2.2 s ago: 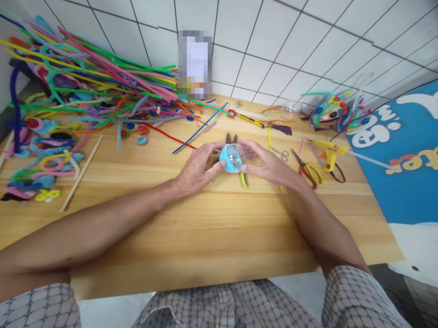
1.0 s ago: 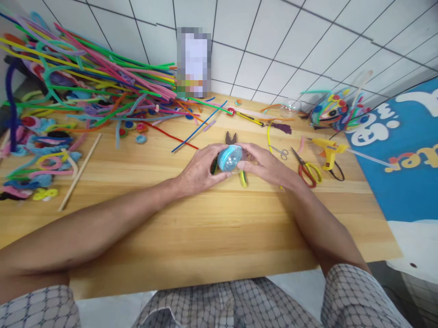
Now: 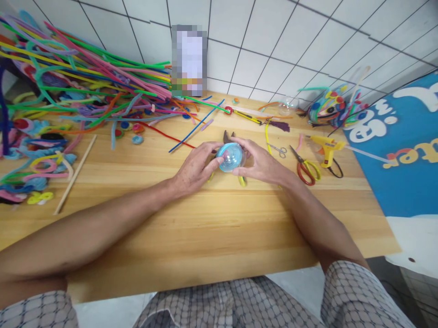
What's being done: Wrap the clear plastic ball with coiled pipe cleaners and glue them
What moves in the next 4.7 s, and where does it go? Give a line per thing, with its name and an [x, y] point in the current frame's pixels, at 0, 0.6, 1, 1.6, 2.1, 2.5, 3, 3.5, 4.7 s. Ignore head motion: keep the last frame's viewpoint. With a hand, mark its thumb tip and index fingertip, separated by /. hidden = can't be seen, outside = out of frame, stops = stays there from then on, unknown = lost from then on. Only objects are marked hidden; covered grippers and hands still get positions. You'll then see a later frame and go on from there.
left hand: [224, 160]/[226, 147] [227, 169]/[223, 134] [226, 168]/[226, 134] [226, 169]/[228, 148] [228, 177]/[234, 151] stops
right hand: [231, 174]/[228, 139] [231, 163]/[233, 134] [239, 153]/[235, 139] [238, 155]/[237, 146] [238, 154]/[238, 146] [241, 150]/[241, 145] [236, 157]/[235, 148] stops

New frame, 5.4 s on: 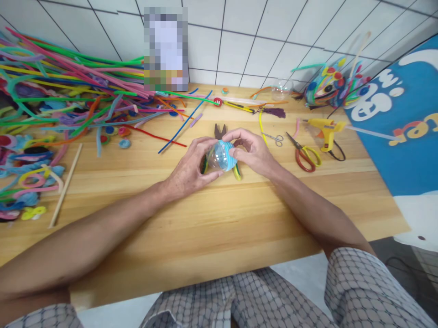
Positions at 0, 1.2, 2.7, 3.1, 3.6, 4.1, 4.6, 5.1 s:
blue pipe cleaner: [185, 121] [185, 121] [185, 121] [185, 121] [188, 118] [192, 116] [228, 147] [235, 159]
left hand: [222, 173]/[222, 144] [218, 169]/[219, 142] [211, 155]/[214, 142] [199, 137]/[202, 143] [183, 128]/[177, 132] [191, 118]/[181, 129] [220, 160]/[204, 161] [211, 161]/[202, 165]
right hand: [225, 151]/[224, 144] [228, 150]/[226, 141] [237, 136]/[232, 138] [236, 136]/[231, 138] [236, 134]/[229, 138] [240, 134]/[235, 130] [241, 147]/[241, 153] [306, 158]/[304, 162]

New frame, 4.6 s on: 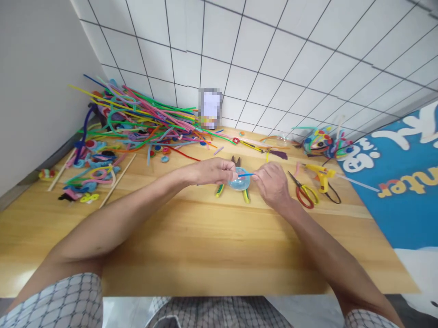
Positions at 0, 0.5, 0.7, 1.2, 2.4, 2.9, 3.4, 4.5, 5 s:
blue pipe cleaner: [245, 174] [249, 183] [248, 193] [249, 198] [159, 88] hidden hidden hidden hidden
pink pipe cleaner: hidden hidden hidden hidden hidden hidden hidden [194, 125] [237, 117]
left hand: [241, 181]/[228, 180] [231, 182]/[224, 183] [241, 193]/[233, 195] [241, 194]/[236, 198] [172, 105]/[168, 116] [177, 114]/[178, 118] [180, 128]/[182, 126] [186, 130]/[187, 121] [185, 130]/[187, 125]
right hand: [254, 175]/[253, 180] [304, 193]/[303, 196] [277, 199]/[281, 189] [256, 200]/[255, 203] [256, 148]/[256, 145] [248, 158]/[245, 158] [246, 159]/[243, 159] [199, 123]/[201, 123] [253, 131]/[257, 137]

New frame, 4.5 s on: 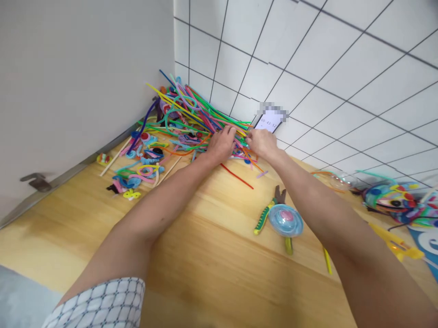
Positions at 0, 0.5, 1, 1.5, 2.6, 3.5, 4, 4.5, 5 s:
clear plastic ball with light blue coil: [285, 220] [285, 220] [285, 220] [288, 224] [286, 233] [285, 235] [285, 238] [291, 243] [284, 240]
pink pipe cleaner: [241, 138] [301, 145] [383, 194] [370, 217] [354, 238] [345, 231] [348, 234] [352, 232] [352, 232]
left hand: [233, 142]/[236, 133] [232, 142]/[234, 136] [254, 153]/[257, 144] [281, 240]/[293, 213] [288, 249]/[295, 225] [287, 255]/[295, 229] [289, 260]/[298, 231] [305, 246]/[301, 240] [302, 254]/[294, 236]
right hand: [248, 138]/[249, 137] [319, 169]/[320, 176] [354, 242]/[349, 246] [328, 245]/[314, 240] [314, 235]/[310, 233] [302, 238]/[300, 238] [302, 241]/[300, 238] [301, 245]/[300, 240] [303, 249]/[298, 241]

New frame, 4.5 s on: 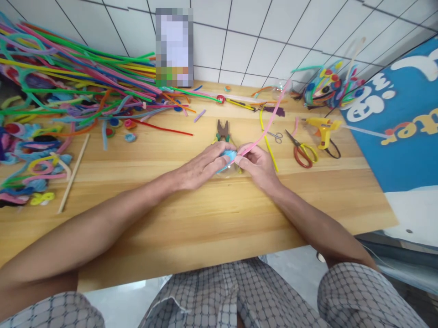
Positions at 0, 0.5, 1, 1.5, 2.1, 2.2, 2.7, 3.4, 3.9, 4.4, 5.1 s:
pink pipe cleaner: [269, 125] [267, 124] [264, 123] [269, 126] [275, 129] [277, 128] [276, 129] [274, 128] [279, 122] [269, 122] [248, 131]
left hand: [233, 157]/[237, 156] [234, 165]/[234, 156] [231, 165]/[232, 158] [232, 161]/[235, 155] [229, 176]/[237, 154] [230, 177]/[238, 154] [234, 176]/[239, 155] [231, 178]/[238, 153] [234, 176]/[239, 151] [238, 173]/[239, 153] [235, 171]/[235, 152]
right hand: [231, 158]/[239, 157] [231, 160]/[237, 158] [235, 156]/[238, 158] [233, 160]/[236, 160] [232, 161]/[237, 160] [232, 160]/[237, 159] [232, 161]/[236, 160] [232, 161]/[237, 158] [234, 158]/[238, 156] [241, 145]/[243, 143] [295, 143]/[296, 140]

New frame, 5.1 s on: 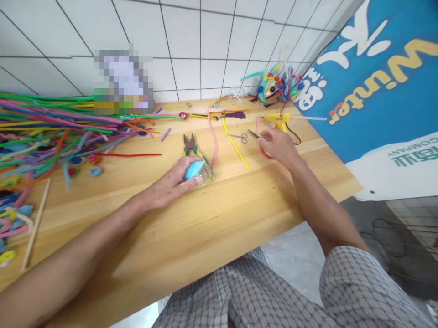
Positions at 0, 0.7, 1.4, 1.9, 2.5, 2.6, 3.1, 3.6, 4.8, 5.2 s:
clear plastic ball with light blue coil: [196, 172] [192, 166] stops
yellow hot glue gun: [280, 121] [269, 101] [226, 145] [223, 149] stops
left hand: [202, 179]/[202, 162] [203, 177]/[193, 152] stops
right hand: [258, 140]/[259, 138] [261, 110]/[262, 118] [222, 153]/[225, 146] [226, 155]/[223, 150] stops

